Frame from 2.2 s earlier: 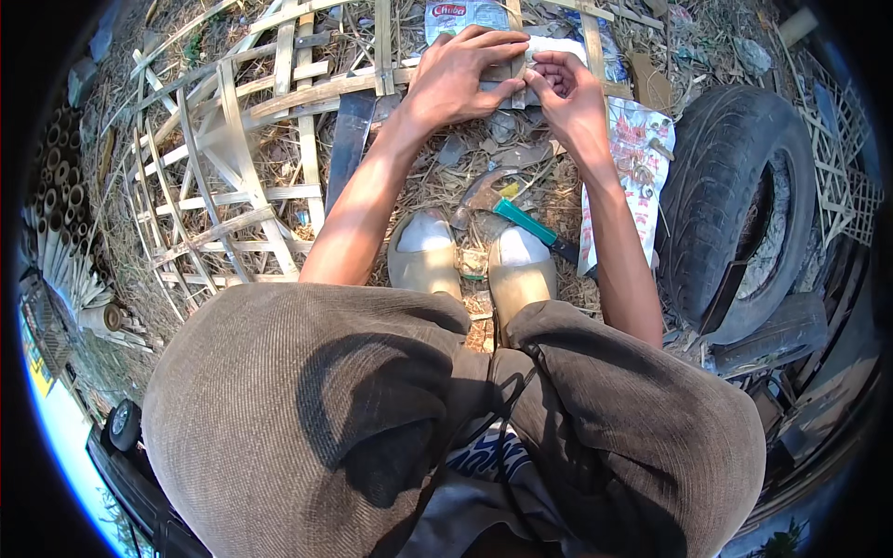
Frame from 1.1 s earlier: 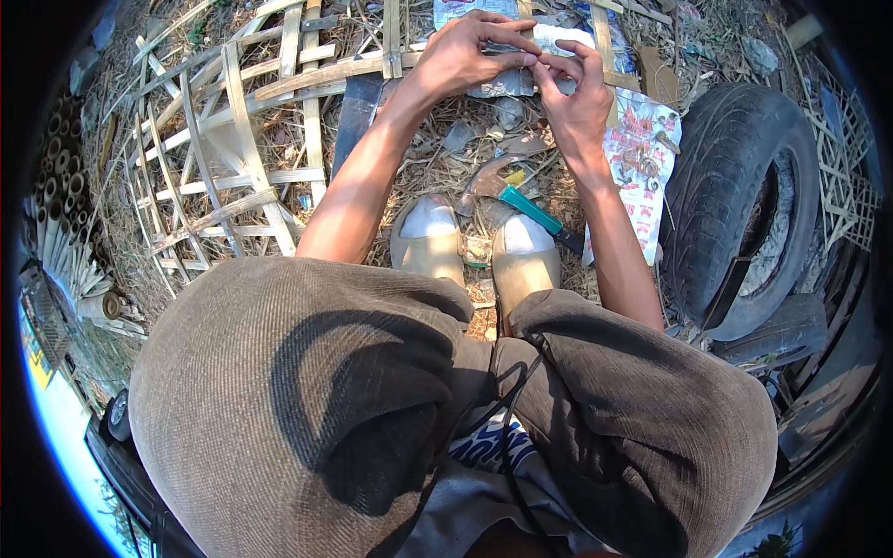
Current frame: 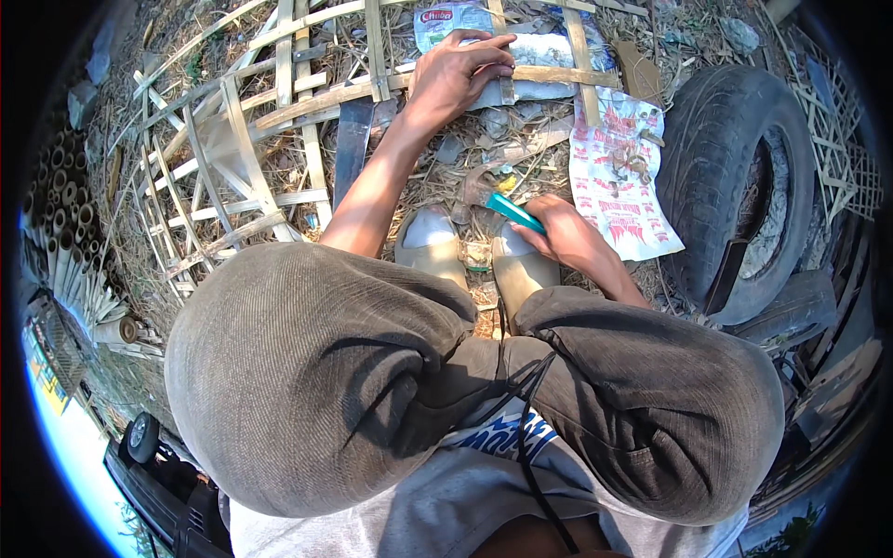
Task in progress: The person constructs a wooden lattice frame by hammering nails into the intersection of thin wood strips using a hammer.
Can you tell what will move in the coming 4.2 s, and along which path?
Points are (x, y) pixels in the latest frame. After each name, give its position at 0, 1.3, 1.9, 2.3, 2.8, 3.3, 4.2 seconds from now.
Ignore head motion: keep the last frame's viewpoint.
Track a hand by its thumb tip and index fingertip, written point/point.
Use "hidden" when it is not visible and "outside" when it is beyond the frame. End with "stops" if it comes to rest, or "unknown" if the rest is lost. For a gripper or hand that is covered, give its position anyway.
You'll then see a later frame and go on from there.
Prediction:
claw hammer with green and black handle: (516, 213) (583, 122) (573, 118) (569, 120) (583, 114) (565, 121) (630, 109)
left hand: (508, 71)/(510, 57) (503, 72)/(511, 54) (512, 71)/(514, 56) (502, 69)/(506, 58) (505, 73)/(506, 57) (509, 87)/(512, 54) (509, 91)/(509, 48)
right hand: (517, 230)/(533, 224) (575, 137)/(577, 143) (567, 129)/(574, 132) (560, 128)/(566, 137) (568, 128)/(572, 136) (560, 132)/(559, 140) (604, 116)/(601, 120)

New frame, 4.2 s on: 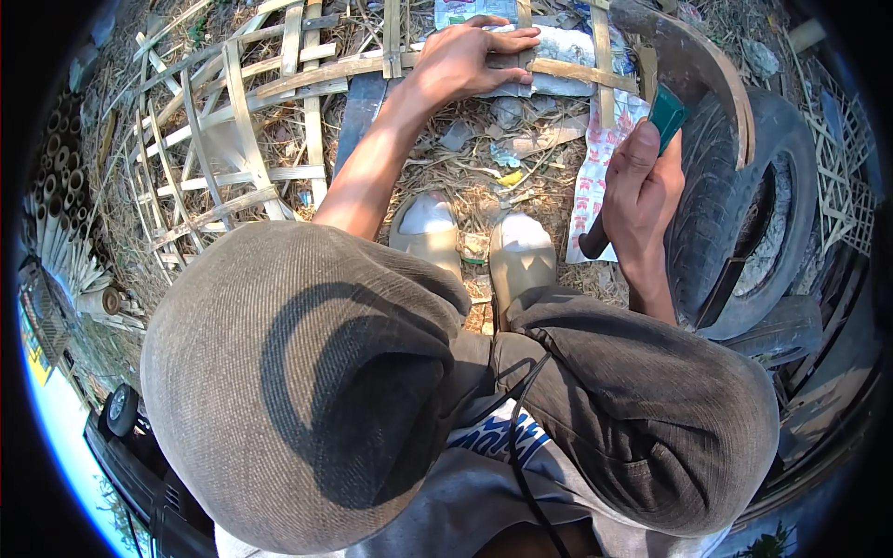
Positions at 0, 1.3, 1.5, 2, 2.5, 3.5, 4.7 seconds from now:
claw hammer with green and black handle: (664, 119) (619, 137) (614, 116) (599, 134) (585, 111) (605, 127) (626, 138)
right hand: (631, 120)/(625, 124) (594, 138)/(594, 140) (597, 123)/(594, 129) (597, 148)/(587, 159) (581, 123)/(576, 138) (589, 140)/(592, 148) (607, 150)/(601, 160)

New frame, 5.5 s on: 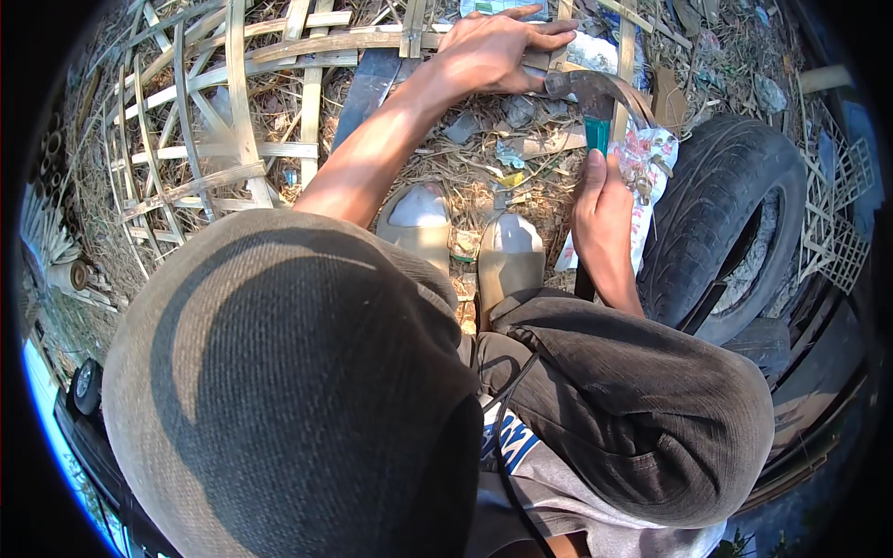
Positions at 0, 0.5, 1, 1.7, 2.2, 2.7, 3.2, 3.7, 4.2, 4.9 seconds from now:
claw hammer with green and black handle: (597, 141) (599, 141) (603, 137) (601, 127) (650, 159) (610, 123) (594, 125) (611, 166) (609, 162) (634, 148)
left hand: (533, 61)/(587, 20) (540, 80)/(576, 28) (553, 93)/(571, 38) (545, 91)/(575, 35) (557, 101)/(577, 40) (544, 96)/(575, 38) (543, 96)/(572, 40) (545, 91)/(593, 41) (552, 94)/(595, 19) (548, 92)/(585, 26)
right hand: (592, 152)/(585, 161) (594, 152)/(587, 166) (598, 149)/(585, 163) (586, 142)/(592, 148) (630, 170)/(625, 175) (604, 135)/(598, 150) (590, 143)/(584, 158) (609, 183)/(589, 190) (606, 175)/(588, 187) (632, 165)/(607, 174)

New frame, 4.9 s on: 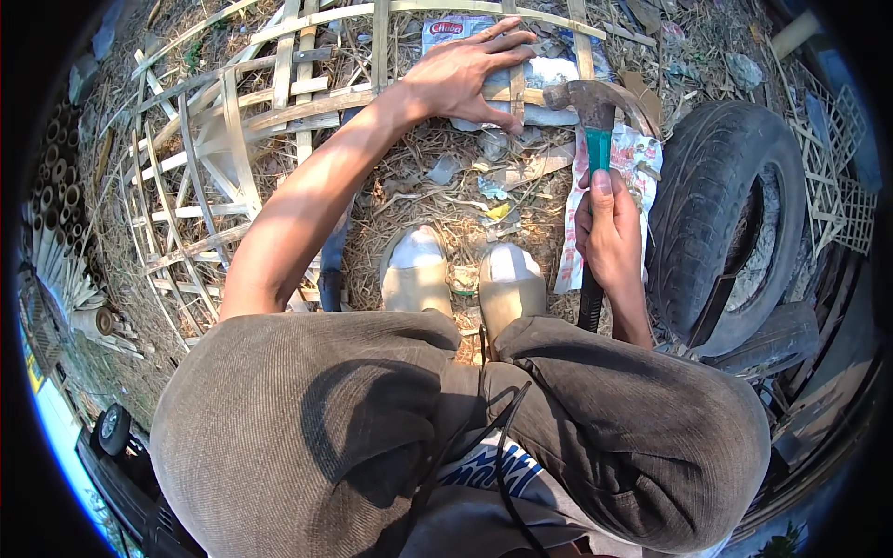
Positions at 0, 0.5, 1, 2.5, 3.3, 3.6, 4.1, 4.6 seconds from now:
claw hammer with green and black handle: (599, 156) (588, 175) (581, 153) (566, 154) (599, 150) (566, 137) (630, 151) (570, 167)
right hand: (599, 173)/(579, 189) (568, 182)/(565, 187) (570, 167)/(566, 176) (562, 154)/(560, 193) (574, 151)/(574, 162) (554, 146)/(560, 152) (615, 166)/(592, 190) (563, 176)/(564, 203)

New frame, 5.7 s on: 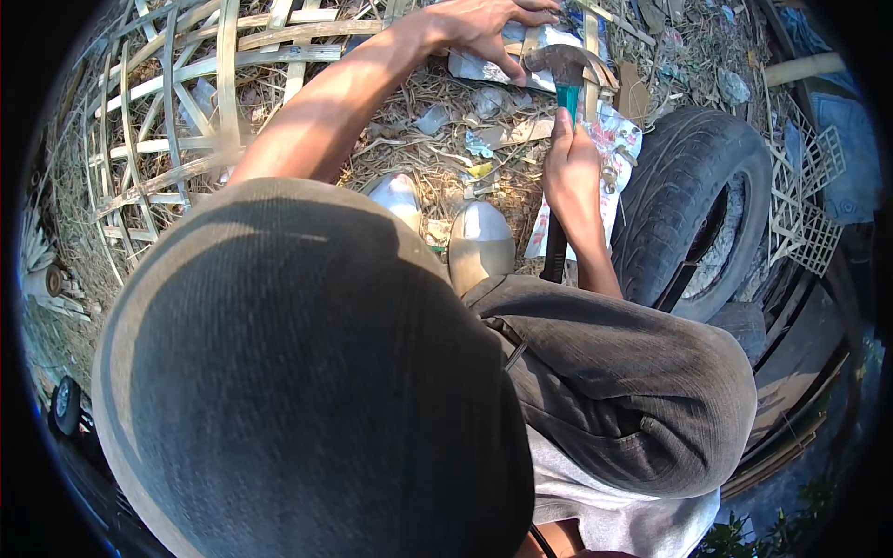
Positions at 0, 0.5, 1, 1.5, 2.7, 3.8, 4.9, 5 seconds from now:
claw hammer with green and black handle: (568, 109) (606, 136) (561, 109) (569, 130) (577, 104) (616, 118) (566, 143) (565, 143)
lattice frame of thin wood strips: (419, 13) (419, 13) (419, 13) (419, 13) (419, 13) (419, 13) outside outside
left hand: (513, 81)/(557, 16) (510, 89)/(550, 19) (513, 81)/(549, 13) (518, 88)/(558, 22) (491, 91)/(549, 17) (515, 98)/(565, 14) (502, 43)/(473, 44) (501, 43)/(471, 44)
right hand: (561, 117)/(550, 145) (594, 147)/(578, 159) (553, 121)/(545, 143) (562, 131)/(552, 157) (573, 112)/(555, 147) (625, 119)/(590, 156) (524, 144)/(547, 156) (525, 143)/(548, 155)

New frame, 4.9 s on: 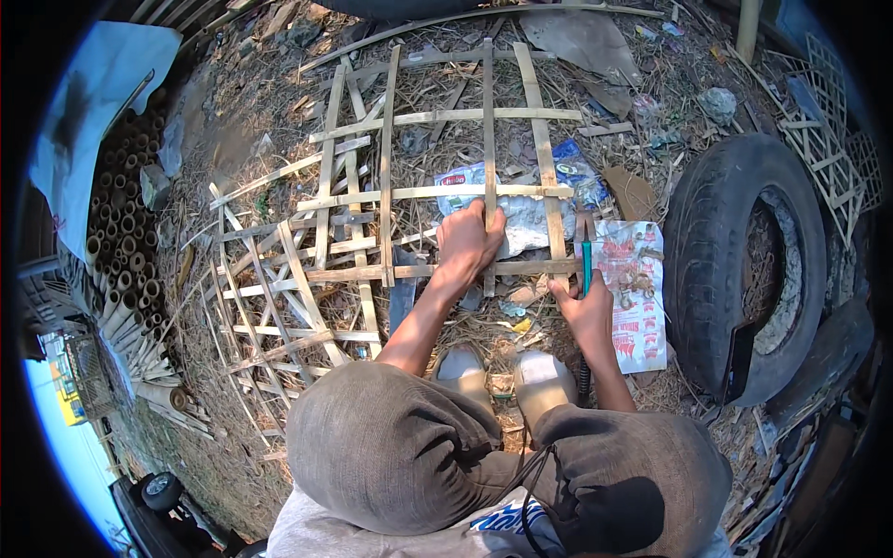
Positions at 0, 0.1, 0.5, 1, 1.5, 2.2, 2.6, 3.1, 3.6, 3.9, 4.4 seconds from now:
claw hammer with green and black handle: (587, 268) (586, 268) (589, 269) (590, 288) (656, 280) (608, 212) (601, 235) (634, 213) (549, 155) (541, 156) (603, 192)
lattice frame of thin wood strips: (441, 159) (440, 159) (439, 161) (436, 168) (414, 158) (405, 234) (386, 235) (396, 232) (402, 238) (382, 238) (393, 248)
left hand: (499, 211)/(482, 219) (498, 210)/(480, 219) (503, 210)/(480, 218) (507, 204)/(492, 236) (421, 194)/(402, 207) (380, 309)/(366, 309) (376, 304)/(365, 302) (302, 325)/(325, 337) (299, 318)/(318, 356) (282, 328)/(305, 361) (289, 312)/(304, 346)
right hand: (551, 285)/(578, 285) (551, 284)/(577, 284) (553, 284)/(577, 290) (546, 301)/(575, 310) (635, 264)/(628, 290) (581, 203)/(589, 211) (568, 242)/(583, 241) (598, 205)/(615, 226) (516, 164)/(528, 169) (511, 183)/(531, 167) (578, 195)/(584, 192)

